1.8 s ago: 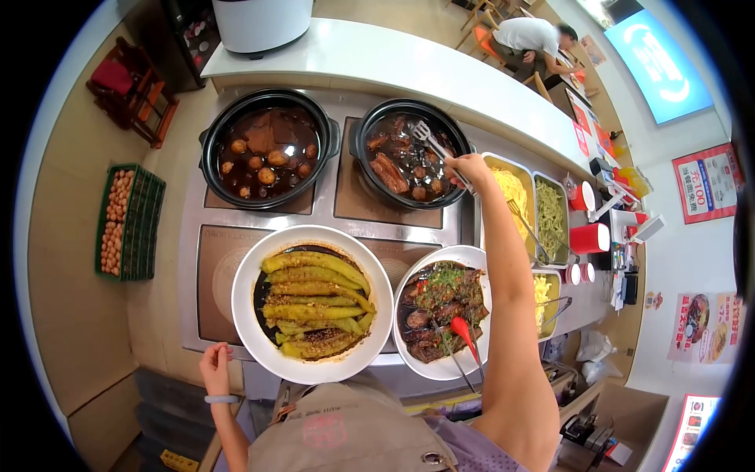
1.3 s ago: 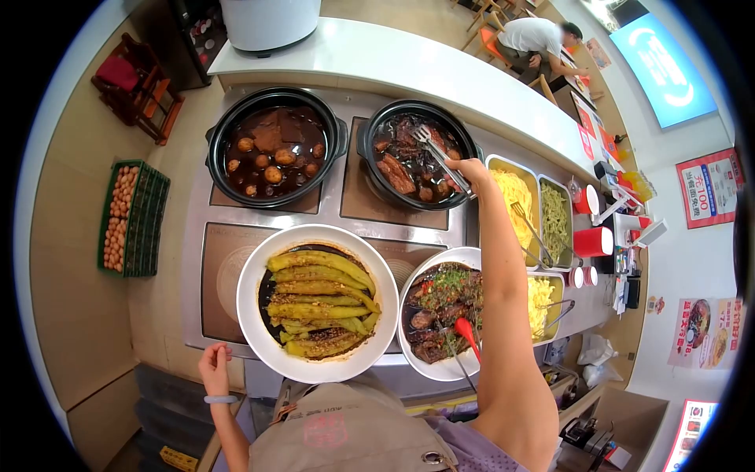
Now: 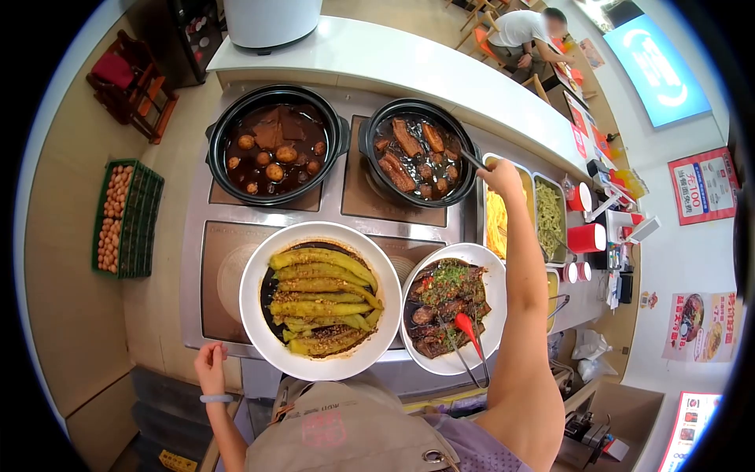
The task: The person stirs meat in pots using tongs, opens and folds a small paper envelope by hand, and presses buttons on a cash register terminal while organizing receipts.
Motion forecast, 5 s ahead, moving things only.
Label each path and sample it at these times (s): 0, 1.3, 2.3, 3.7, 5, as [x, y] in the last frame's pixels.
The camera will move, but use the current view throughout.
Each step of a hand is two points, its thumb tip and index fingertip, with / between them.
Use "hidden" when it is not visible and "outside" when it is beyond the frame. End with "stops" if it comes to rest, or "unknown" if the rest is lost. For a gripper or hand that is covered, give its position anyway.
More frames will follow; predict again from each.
metal slotted serving tongs: [466, 157] [411, 153] [296, 161] [309, 142] [309, 125]
left hand: [216, 346]/[220, 344] [221, 347]/[224, 343] [200, 358]/[203, 355] [190, 347]/[194, 344] [188, 351]/[191, 348]
right hand: [481, 174]/[487, 175] [427, 170]/[437, 164] [312, 177]/[328, 167] [334, 129]/[338, 126] [334, 142]/[336, 138]

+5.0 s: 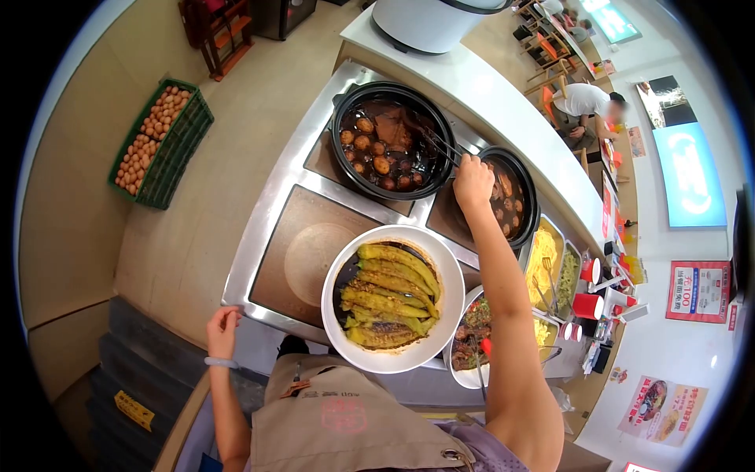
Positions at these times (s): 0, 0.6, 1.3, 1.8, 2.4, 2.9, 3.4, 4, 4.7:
metal slotted serving tongs: [442, 144] [450, 144] [446, 169] [439, 158] [444, 155] [434, 145] [422, 130] [400, 116] [390, 119]
large flat brown braised slice: [418, 125] [420, 122] [414, 141] [408, 151] stops
right hand: [459, 169]/[461, 165] [463, 169]/[463, 171] [463, 178]/[474, 186] [446, 175]/[461, 177] [448, 174]/[463, 175] [442, 161]/[453, 159] [429, 148]/[441, 145] [408, 139]/[423, 133] [410, 137]/[416, 129]

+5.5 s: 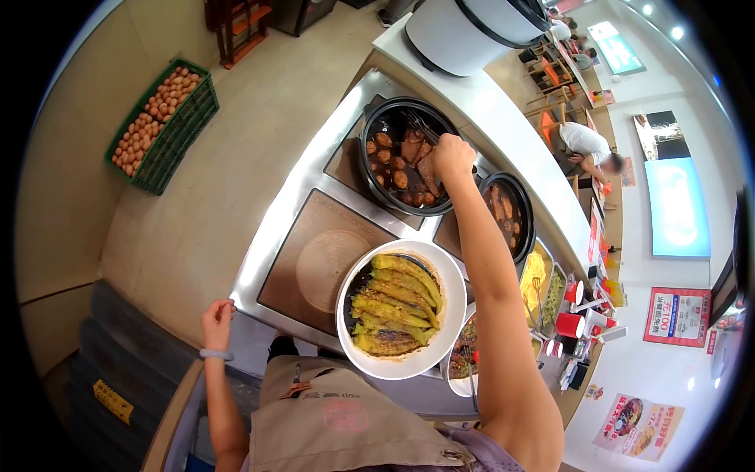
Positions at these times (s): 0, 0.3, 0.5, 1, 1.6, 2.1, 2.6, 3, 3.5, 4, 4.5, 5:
metal slotted serving tongs: [426, 131] [414, 127] [406, 128] [411, 127] [413, 136] [445, 138] [453, 166] [449, 173] [439, 159] [441, 154] [451, 168] [444, 209]
dark brown braised slice: hidden hidden hidden hidden [406, 123] [413, 113] [428, 130] stops
left hand: [228, 305]/[232, 303] [223, 303]/[227, 302] [220, 305]/[225, 304] [221, 305]/[225, 303] [218, 305]/[221, 304] [225, 298]/[230, 297] [234, 297]/[239, 296] [242, 296]/[247, 294] [244, 299]/[248, 298] [247, 299]/[252, 297] [249, 300]/[254, 298] [241, 309]/[245, 308]
right hand: [441, 148]/[443, 149] [426, 144]/[431, 140] [418, 145]/[426, 138] [419, 153]/[429, 142] [424, 156]/[433, 151] [447, 155]/[452, 158] [452, 173]/[453, 178] [448, 172]/[449, 178] [442, 175]/[453, 174] [443, 167]/[455, 164] [449, 188]/[465, 188] [453, 231]/[467, 227]

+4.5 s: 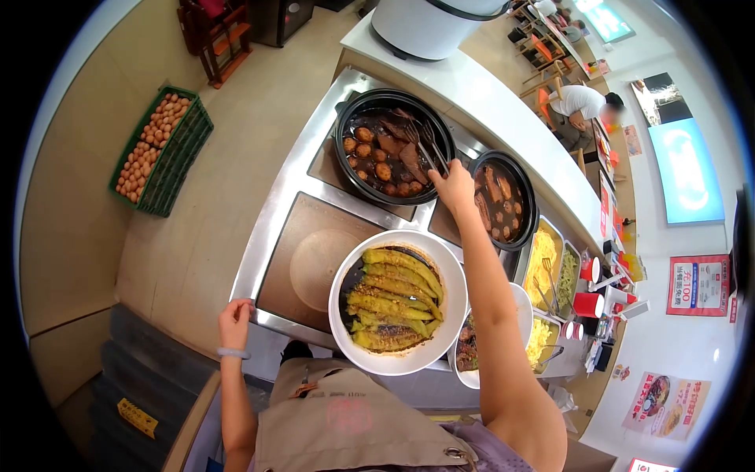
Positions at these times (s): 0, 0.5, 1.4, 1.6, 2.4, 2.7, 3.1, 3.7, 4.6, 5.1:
metal slotted serving tongs: [432, 152] [426, 195] [413, 180] [417, 189] [417, 204] [417, 204] [417, 204] hidden hidden hidden
left hand: [245, 305]/[250, 303] [238, 314]/[242, 313] [238, 316]/[242, 314] [243, 311]/[247, 309] [459, 420]/[465, 411] [492, 446]/[489, 440] [522, 447]/[524, 444] [577, 429]/[583, 426] [593, 413]/[597, 408] [605, 388]/[608, 386]
right hand: [431, 173]/[449, 170] [436, 216]/[452, 210] [403, 198]/[437, 185] [412, 207]/[448, 187] [439, 423]/[446, 409] [471, 441]/[478, 431] [510, 438]/[521, 430] [574, 424]/[579, 421] [593, 405]/[596, 403] [605, 389]/[608, 386]

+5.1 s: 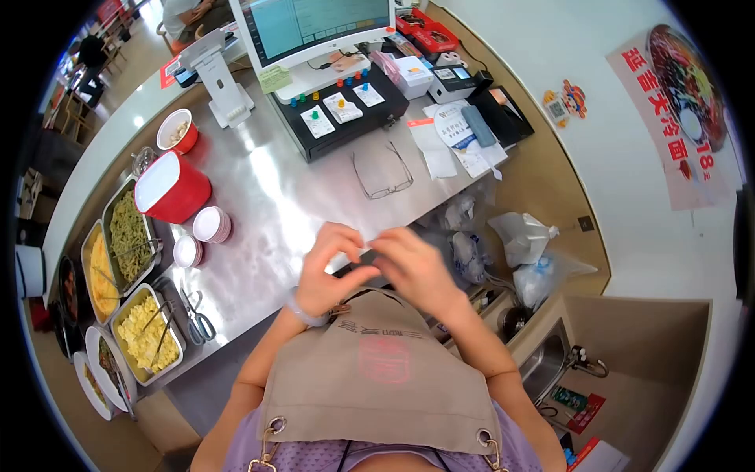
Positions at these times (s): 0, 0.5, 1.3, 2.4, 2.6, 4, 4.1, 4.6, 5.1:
white paper envelope with orange stripe: [432, 147] [432, 147] [432, 147] [394, 295] [431, 405] outside outside outside outside
left hand: [366, 268]/[353, 260] [283, 221]/[273, 228] [448, 163]/[441, 158] [402, 299]/[368, 323] [435, 406]/[426, 439] outside outside outside outside
right hand: [388, 258]/[386, 243] [722, 231]/[722, 237] [678, 128]/[687, 131] [654, 94]/[669, 76] [680, 162]/[704, 123] outside outside outside outside

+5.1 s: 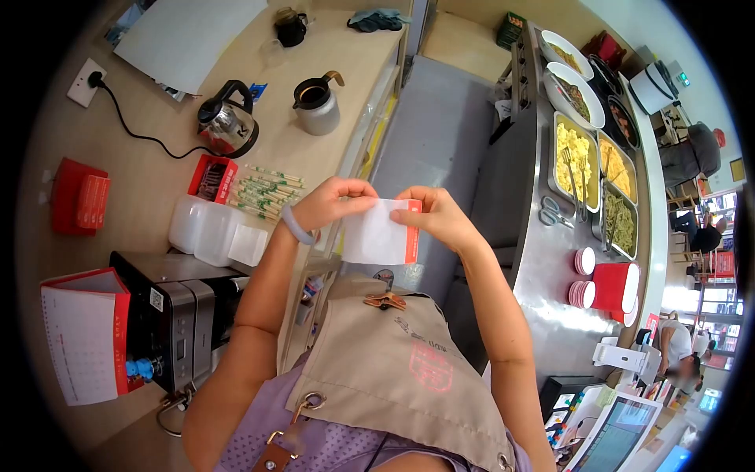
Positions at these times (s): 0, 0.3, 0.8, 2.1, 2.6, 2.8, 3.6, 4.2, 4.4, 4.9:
white paper envelope with orange stripe: [381, 231] [371, 235] [344, 184] [429, 185] [388, 194] [371, 183] [213, 173] stops
left hand: [366, 204]/[372, 207] [371, 205]/[369, 210] [323, 179]/[325, 181] [399, 208]/[388, 188] [384, 210]/[383, 199] [332, 194]/[334, 190] [212, 187]/[209, 189] [240, 162]/[231, 163] [369, 150]/[364, 151] unknown
right hand: [394, 214]/[396, 212] [390, 214]/[394, 216] [368, 205]/[369, 208] [415, 216]/[420, 209] [432, 226]/[430, 223] [423, 219]/[420, 211] [448, 268]/[443, 264] [441, 280]/[443, 274] [442, 290]/[444, 286] [473, 352]/[472, 351]

